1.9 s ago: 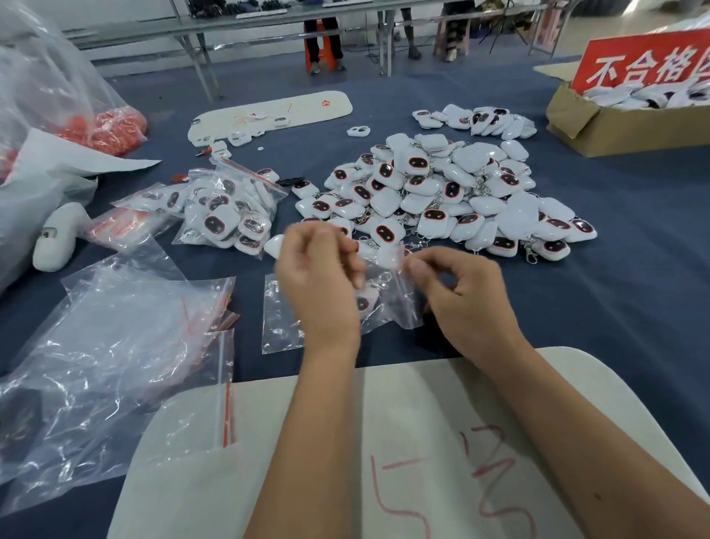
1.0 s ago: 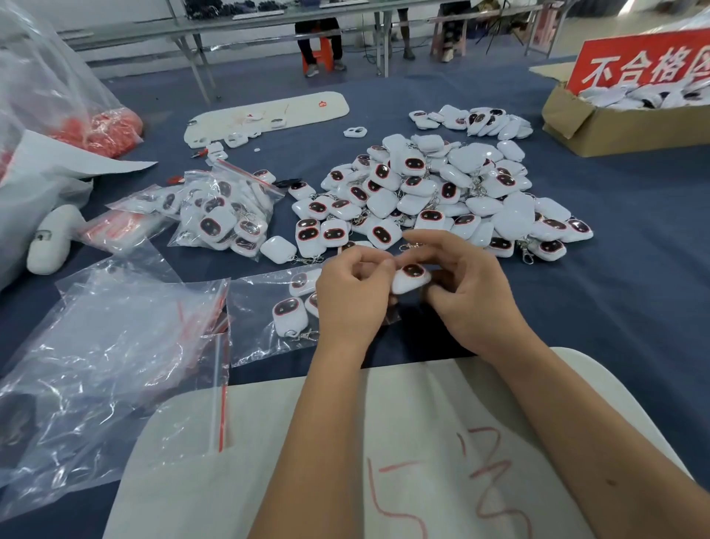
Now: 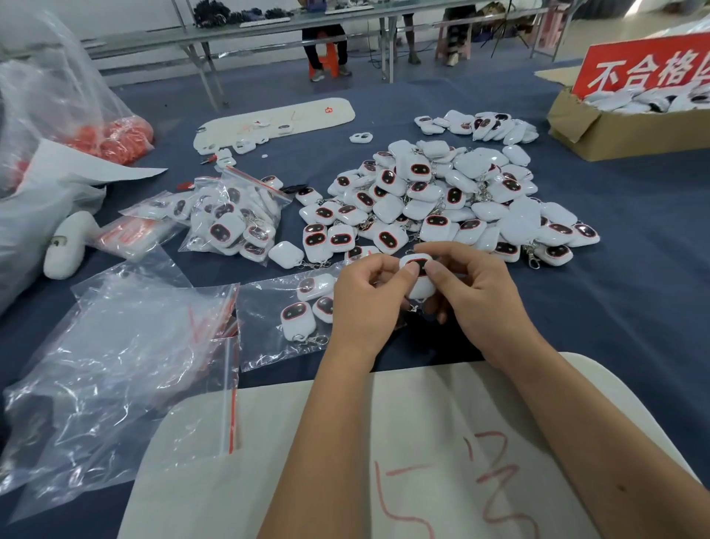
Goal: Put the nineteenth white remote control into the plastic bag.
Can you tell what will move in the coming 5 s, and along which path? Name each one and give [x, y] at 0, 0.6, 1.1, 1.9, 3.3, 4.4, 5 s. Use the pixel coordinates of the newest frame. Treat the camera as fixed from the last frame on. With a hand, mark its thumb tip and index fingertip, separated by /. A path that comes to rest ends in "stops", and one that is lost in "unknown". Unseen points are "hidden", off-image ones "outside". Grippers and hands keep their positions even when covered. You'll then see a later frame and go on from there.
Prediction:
clear zip bag with remotes: [305, 315] [305, 315] [305, 315] [305, 315] [309, 314] [329, 308] [335, 305]
white remote control: [418, 277] [416, 275] [430, 269] [435, 264] [435, 252] hidden hidden
left hand: [409, 266]/[409, 279] [408, 262]/[409, 274] [392, 244]/[403, 268] [420, 267]/[425, 271] [378, 280]/[372, 271] [416, 264]/[419, 262] [422, 272]/[424, 277]
right hand: [429, 261]/[413, 254] [428, 258]/[416, 267] [438, 254]/[429, 264] [443, 252]/[433, 260] [438, 256]/[433, 249] [404, 285]/[388, 297] [462, 268]/[438, 259]

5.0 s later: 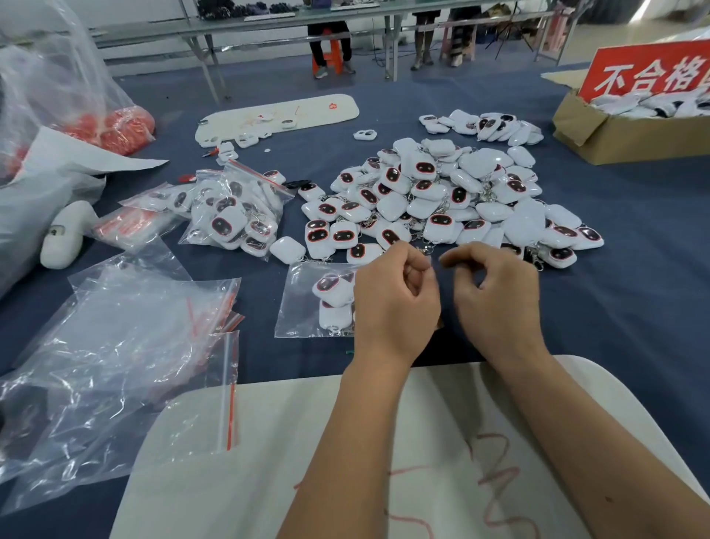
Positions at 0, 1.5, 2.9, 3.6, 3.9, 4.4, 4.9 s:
white remote control: hidden [426, 274] [424, 264] [307, 172] [281, 184] [288, 189] [288, 189]
small black tool: [297, 184] [297, 184] [297, 184] [303, 165] [305, 158] [297, 162] [297, 162]
left hand: [426, 270]/[428, 275] [408, 244]/[405, 262] [398, 252]/[409, 252] [306, 201]/[306, 196] [295, 208]/[305, 190] [325, 213]/[325, 219] [308, 204]/[318, 202]
right hand: [466, 268]/[442, 258] [433, 265]/[421, 250] [429, 267]/[432, 254] [328, 195]/[320, 181] [343, 191]/[323, 172] [350, 227]/[344, 229] [370, 234]/[361, 236]

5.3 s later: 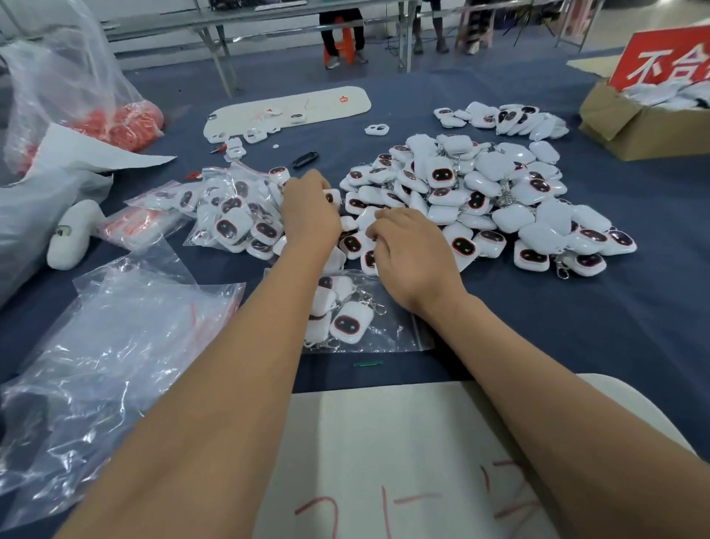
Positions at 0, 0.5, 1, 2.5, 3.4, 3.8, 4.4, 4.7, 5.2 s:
clear zip bag with remotes: [349, 313] [349, 313] [349, 313] [349, 313] [322, 319] [322, 318] [319, 319] [320, 319] [332, 315]
white remote control: hidden [419, 292] [431, 274] [440, 275] [462, 255] [457, 253] [454, 261] [427, 293] [401, 304]
left hand: [326, 202]/[322, 188] [402, 265]/[421, 258] [415, 266]/[424, 259] [427, 259]/[430, 266] [430, 277]/[384, 275] [407, 278]/[390, 292] [405, 276]/[391, 286] [397, 257]/[397, 281] [429, 259]/[416, 283]
right hand: [387, 237]/[376, 235] [441, 285]/[425, 269] [449, 277]/[439, 254] [443, 262]/[435, 267] [460, 260]/[458, 247] [455, 259]/[454, 251] [462, 253]/[457, 247] [429, 280]/[416, 278] [428, 308]/[414, 323]

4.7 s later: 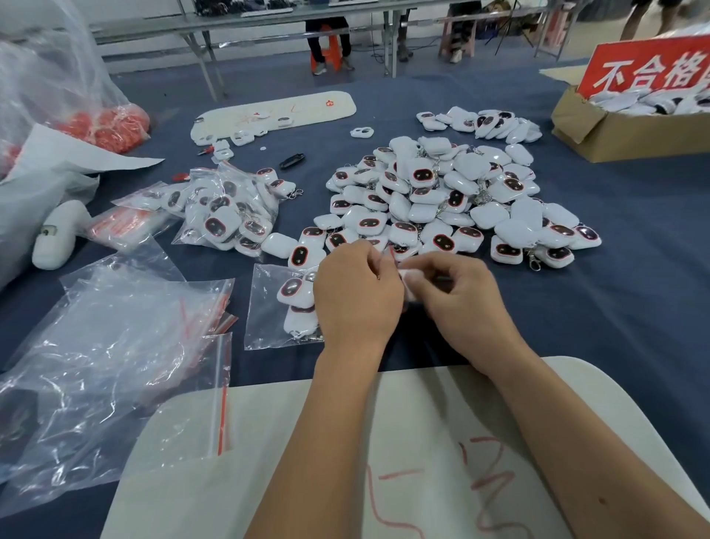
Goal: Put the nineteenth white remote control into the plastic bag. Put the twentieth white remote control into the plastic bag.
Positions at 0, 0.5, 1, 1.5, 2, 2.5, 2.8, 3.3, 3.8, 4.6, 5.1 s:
clear zip bag with remotes: [306, 307] [317, 300] [346, 301] [347, 311] [370, 309] [357, 319] [357, 319] [357, 319] [357, 319] [318, 312] [312, 315]
white remote control: [408, 283] [385, 295] [361, 306] hidden hidden hidden hidden hidden hidden hidden hidden
white remote control: hidden hidden [377, 253] [377, 253] [377, 253] [398, 265] [425, 243] [416, 266] [416, 271] [449, 248] [439, 255]
left hand: [380, 251]/[380, 273] [409, 251]/[397, 273] [279, 245]/[303, 248] [342, 256]/[364, 241] [367, 281]/[374, 282] [393, 278]/[406, 246] [426, 246]/[414, 249] [405, 253]/[407, 258] [409, 256]/[413, 261] [354, 254]/[357, 255] [405, 259]/[357, 271]
right hand: [410, 272]/[398, 270] [410, 298]/[395, 310] [386, 286]/[393, 243] [383, 314]/[354, 254] [423, 266]/[419, 258] [423, 266]/[423, 241] [437, 245]/[432, 242] [431, 254]/[419, 260] [424, 254]/[414, 259] [455, 237]/[444, 239] [436, 261]/[432, 247]

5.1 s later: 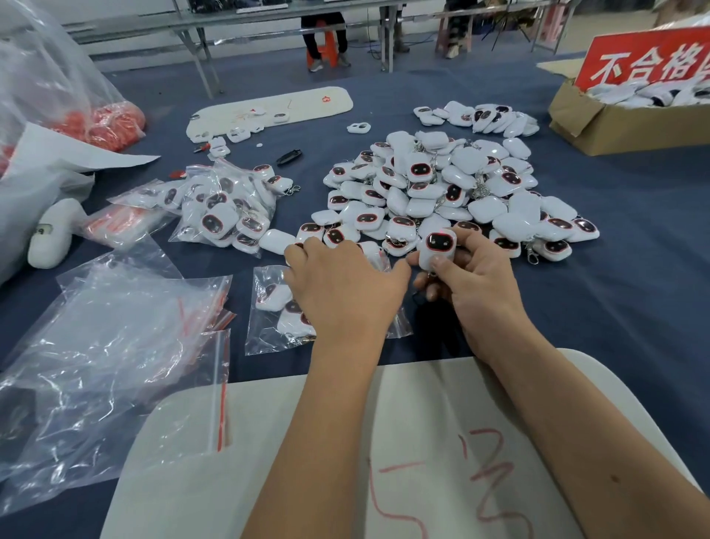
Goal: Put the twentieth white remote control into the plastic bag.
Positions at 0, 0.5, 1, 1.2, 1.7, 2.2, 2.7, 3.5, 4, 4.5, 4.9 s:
clear zip bag with remotes: [311, 310] [326, 305] [327, 306] [327, 307] [310, 305] [334, 302] [337, 301] [301, 306] stops
white remote control: [437, 249] [414, 245] [394, 271] [376, 278] [330, 294] [286, 309] stops
white remote control: hidden hidden hidden [436, 240] [436, 240] hidden hidden [407, 265] [403, 267] [409, 269] [413, 268]
left hand: [403, 253]/[355, 266] [363, 266]/[351, 289] [375, 252]/[375, 276] [372, 240]/[368, 263] [395, 236]/[391, 256] [448, 238]/[437, 239] [426, 258]/[430, 258] [400, 258]/[404, 252] [395, 250]/[396, 256] [406, 253]/[402, 254] [407, 257]/[404, 253]
right hand: [434, 255]/[430, 240] [421, 248]/[421, 243] [390, 274]/[398, 264] [394, 281]/[377, 275] [411, 287]/[395, 299] [401, 291]/[385, 292] [427, 272]/[426, 236] [414, 280]/[420, 235] [415, 266]/[419, 241] [419, 261]/[420, 247] [421, 262]/[419, 248]

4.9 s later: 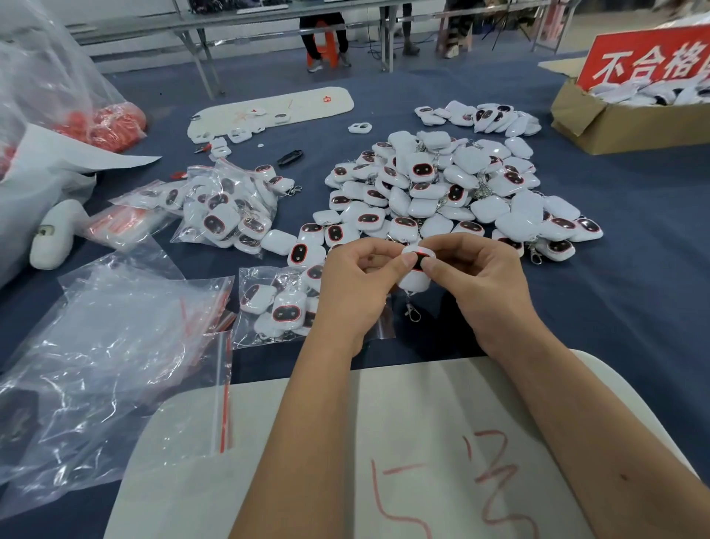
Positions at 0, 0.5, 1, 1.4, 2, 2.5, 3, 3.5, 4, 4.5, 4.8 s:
clear zip bag with remotes: [304, 306] [304, 306] [304, 306] [300, 305] [293, 307] [295, 305] [307, 303] [312, 303] [332, 305] stops
white remote control: [416, 269] [410, 261] [421, 257] [423, 255] [399, 270] hidden hidden hidden hidden hidden hidden
white remote control: [280, 242] [280, 242] [280, 242] [280, 242] [280, 242] [280, 242] [280, 242] [280, 242] [277, 239] [313, 235] [333, 232]
left hand: [410, 258]/[407, 254] [403, 250]/[398, 249] [378, 229]/[380, 258] [378, 264]/[358, 266] [369, 263]/[365, 251] [380, 251]/[375, 245] [384, 254]/[383, 251] [386, 265]/[388, 264] [297, 265]/[278, 237] [329, 250]/[337, 249] [389, 244]/[375, 228]
right hand: [423, 262]/[422, 249] [414, 264]/[413, 250] [420, 266]/[419, 248] [423, 262]/[421, 246] [405, 271]/[407, 257] [397, 277]/[384, 279] [425, 290]/[394, 290] [403, 285]/[399, 233] [415, 276]/[398, 234] [413, 278]/[396, 242] [424, 280]/[411, 244]

